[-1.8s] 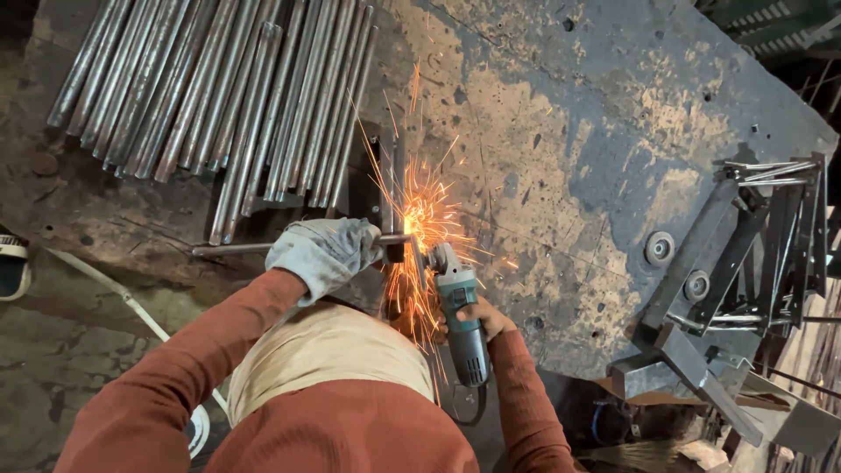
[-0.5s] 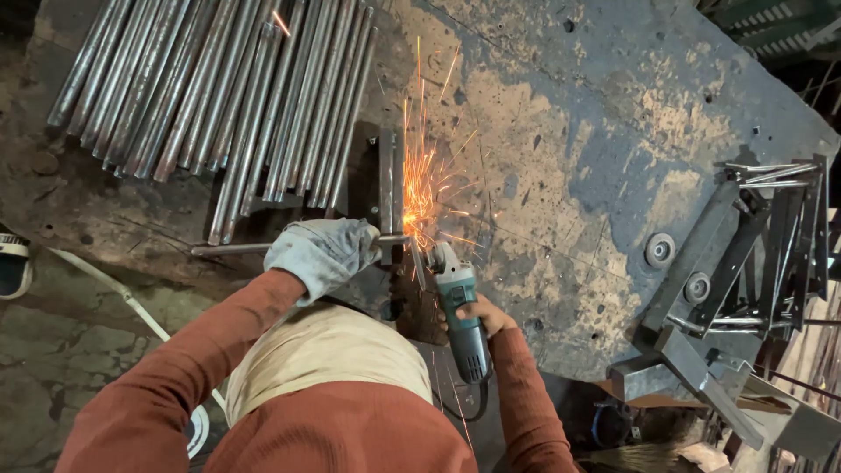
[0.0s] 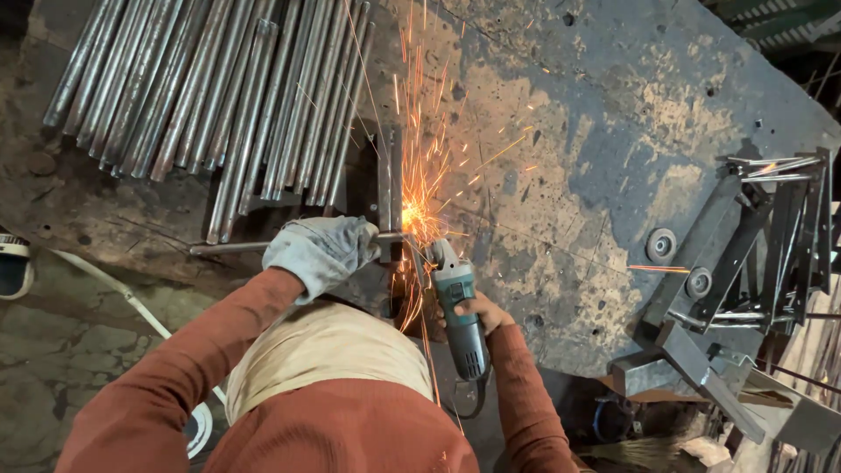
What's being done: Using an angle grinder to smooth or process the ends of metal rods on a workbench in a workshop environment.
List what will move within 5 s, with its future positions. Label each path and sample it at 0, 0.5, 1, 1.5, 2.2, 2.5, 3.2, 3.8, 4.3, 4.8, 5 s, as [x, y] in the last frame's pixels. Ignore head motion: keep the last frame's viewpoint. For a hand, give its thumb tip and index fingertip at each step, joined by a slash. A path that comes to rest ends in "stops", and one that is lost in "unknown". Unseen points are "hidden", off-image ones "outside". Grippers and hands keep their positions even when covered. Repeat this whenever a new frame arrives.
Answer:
green angle grinder: [457, 300] [456, 301] [458, 310] [465, 321] [479, 338] [479, 336] [479, 337] [463, 319] [455, 312] [452, 306] [452, 303]
round steel rod: [300, 243] [302, 243] [302, 243] [310, 259] [332, 255] [327, 256] [322, 255] [313, 233] [311, 241] stops
left hand: [378, 249]/[359, 245] [379, 251]/[360, 246] [373, 251]/[371, 236] [356, 262]/[368, 249] [395, 276]/[405, 255] [393, 277]/[403, 257] [388, 275]/[400, 255] [397, 218]/[391, 245] [382, 243]/[388, 214] [377, 234]/[370, 238] [378, 233]/[367, 243]
right hand: [459, 311]/[441, 291] [457, 312]/[441, 297] [461, 322]/[447, 303] [460, 335]/[448, 312] [475, 363]/[456, 330] [477, 360]/[458, 327] [473, 361]/[459, 320] [450, 343]/[452, 308] [438, 330]/[440, 313] [436, 326]/[441, 302] [436, 323]/[441, 299]

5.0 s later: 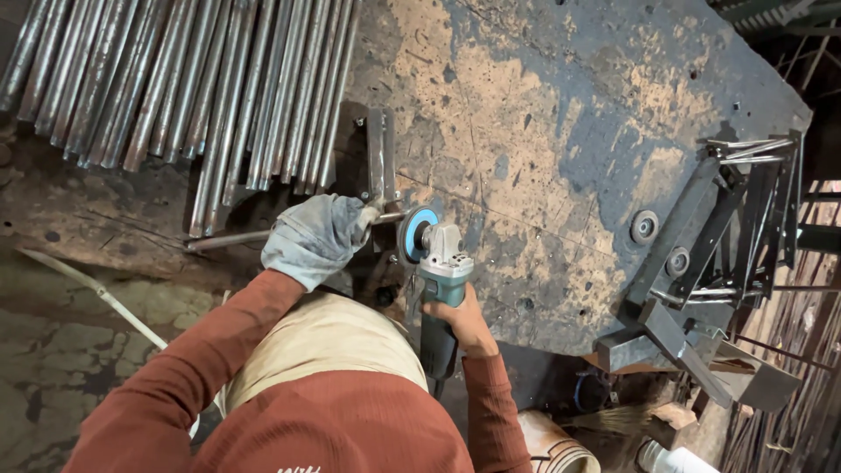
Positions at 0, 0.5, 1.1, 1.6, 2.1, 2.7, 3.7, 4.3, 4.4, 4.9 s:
round steel rod: [297, 231] [300, 229] [300, 231] [299, 229] [299, 232] [295, 230] [285, 227] [282, 228] [279, 230] [277, 236]
left hand: [370, 217]/[358, 228] [371, 229]/[364, 225] [368, 220]/[362, 227] [370, 225]/[360, 226] [365, 222]/[356, 228] [364, 231]/[360, 221] [356, 228]/[355, 196] [350, 218]/[332, 216] stops
right hand: [428, 308]/[433, 284] [429, 313]/[430, 290] [430, 309]/[434, 285] [430, 315]/[433, 286] [429, 312]/[431, 289] [426, 313]/[430, 284] [425, 311]/[440, 292] [415, 313]/[431, 288] [413, 311]/[428, 287] [411, 305]/[423, 284]

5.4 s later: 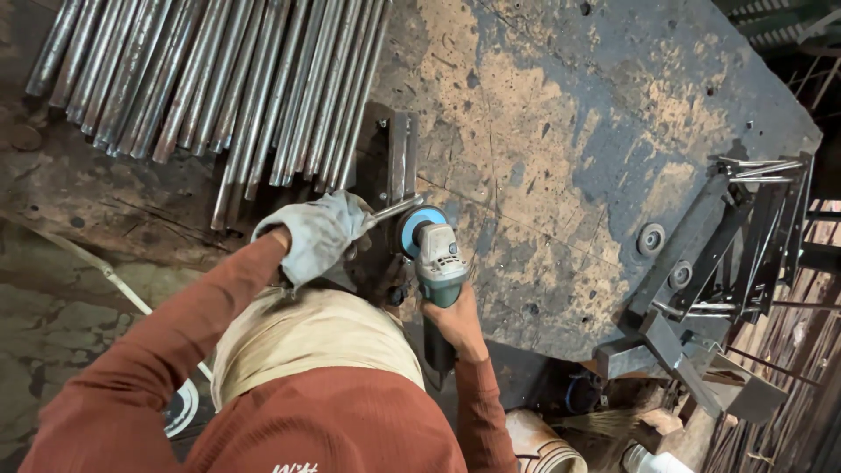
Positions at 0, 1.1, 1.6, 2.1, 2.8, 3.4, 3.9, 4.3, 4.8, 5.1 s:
green angle grinder: [442, 282] [446, 277] [448, 275] [444, 272] [461, 285] [474, 303] [468, 305] [461, 307] [451, 310] [442, 316]
round steel rod: [322, 244] [307, 237] [309, 236] [306, 239] [321, 214] [289, 155] [305, 200] [302, 203] [316, 235] [308, 247]
left hand: [331, 236]/[341, 216] [351, 236]/[360, 223] [335, 234]/[347, 223] [359, 221]/[358, 208] [343, 230]/[342, 228] [355, 214]/[358, 209] [334, 212]/[335, 209] [350, 229]/[326, 159] [349, 242]/[374, 207] [332, 244]/[367, 221]
right hand: [424, 302]/[440, 286] [427, 298]/[441, 274] [431, 296]/[442, 273] [427, 292]/[443, 274] [440, 302]/[447, 285] [449, 319]/[467, 302] [445, 321]/[458, 302] [439, 326]/[451, 300] [431, 331]/[448, 312] [418, 337]/[435, 321]

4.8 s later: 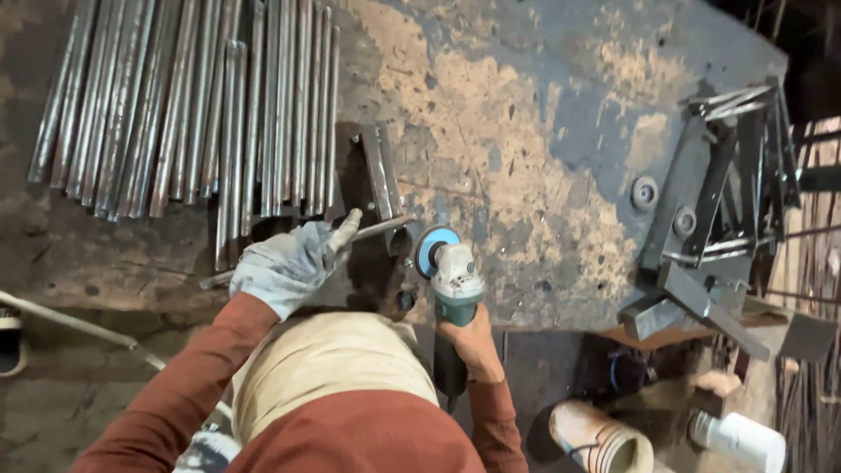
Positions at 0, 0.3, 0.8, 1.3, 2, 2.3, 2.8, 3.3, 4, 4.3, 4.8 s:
green angle grinder: [455, 300] [447, 307] [445, 300] [445, 298] stops
round steel rod: [307, 251] [303, 265] [302, 274] [306, 276] [307, 272] [306, 274] [310, 278] [314, 278] [309, 287] [315, 287] [318, 288]
left hand: [340, 251]/[356, 214] [325, 257]/[354, 230] [354, 252]/[342, 253] [327, 268]/[350, 227] [334, 265]/[356, 228] [327, 270]/[352, 227] [351, 268]/[348, 237] [347, 267]/[347, 236] [348, 275]/[346, 248] stops
right hand: [440, 323]/[453, 302] [429, 331]/[443, 313] [428, 325]/[440, 303] [428, 320]/[448, 294] [425, 319]/[430, 298] [423, 320]/[436, 295] [426, 320]/[439, 293] [430, 320]/[441, 293] [424, 320]/[429, 296] [425, 316]/[440, 288] [428, 319]/[438, 293]

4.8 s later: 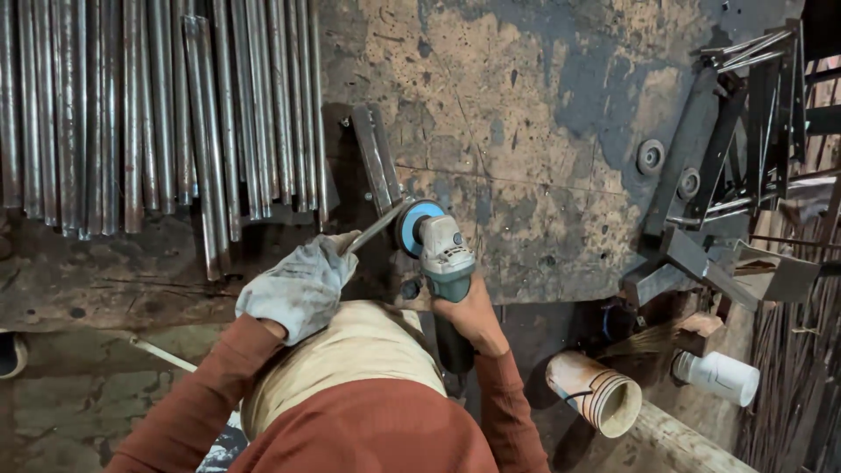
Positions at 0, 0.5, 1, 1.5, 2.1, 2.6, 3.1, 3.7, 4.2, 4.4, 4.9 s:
round steel rod: [318, 276] [319, 276] [318, 277] [318, 278] [316, 262] [305, 257] [305, 268] [305, 269] [306, 269] [302, 268] [315, 267]
left hand: [351, 260]/[346, 239] [320, 280]/[347, 248] [323, 275]/[350, 245] [333, 262]/[339, 230] [344, 246]/[348, 224] [345, 243]/[367, 201] [347, 251]/[368, 207] [343, 251]/[360, 213] [343, 259]/[363, 210] [344, 249]/[358, 211] [355, 249]/[362, 224]
right hand: [434, 301]/[444, 273] [431, 299]/[438, 271] [437, 301]/[446, 272] [431, 301]/[442, 271] [443, 304]/[463, 278] [434, 309]/[444, 284] [430, 306]/[436, 277] [435, 307]/[445, 280] [431, 304]/[440, 274] [432, 302]/[445, 270] [438, 305]/[448, 276]

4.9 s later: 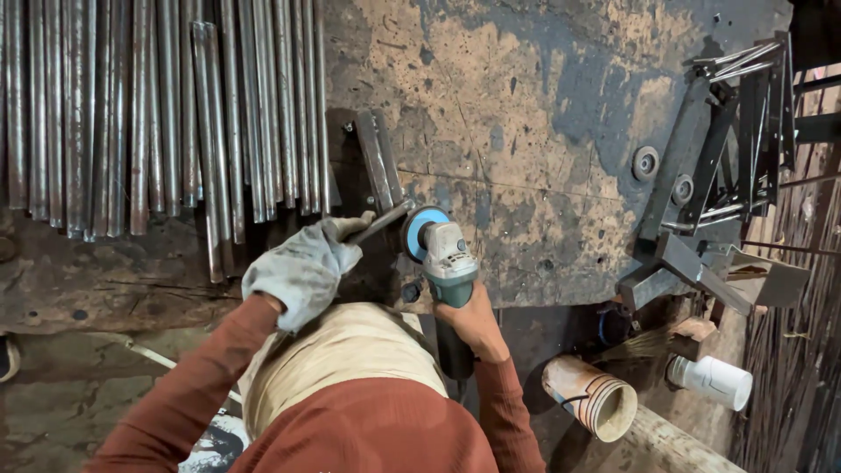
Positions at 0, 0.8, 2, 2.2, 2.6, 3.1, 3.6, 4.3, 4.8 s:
green angle grinder: [451, 280] [446, 278] [445, 275] [448, 278] [445, 278] [446, 274] [459, 286] [469, 286] [470, 279]
round steel rod: [314, 265] [305, 264] [313, 261] [312, 257] [314, 257] [309, 262] [312, 251] stops
left hand: [354, 248]/[361, 224] [357, 253]/[362, 214] [340, 252]/[345, 231] [342, 245]/[349, 223] [356, 248]/[364, 216] [355, 248]/[355, 213] [364, 238]/[367, 206] [383, 242]/[365, 237] [391, 243]/[368, 238]
right hand: [436, 305]/[445, 278] [430, 302]/[438, 275] [429, 299]/[445, 274] [434, 304]/[450, 276] [429, 302]/[440, 277] [431, 298]/[439, 282] [440, 310]/[451, 285] [473, 295]/[452, 277] [473, 290]/[452, 273]

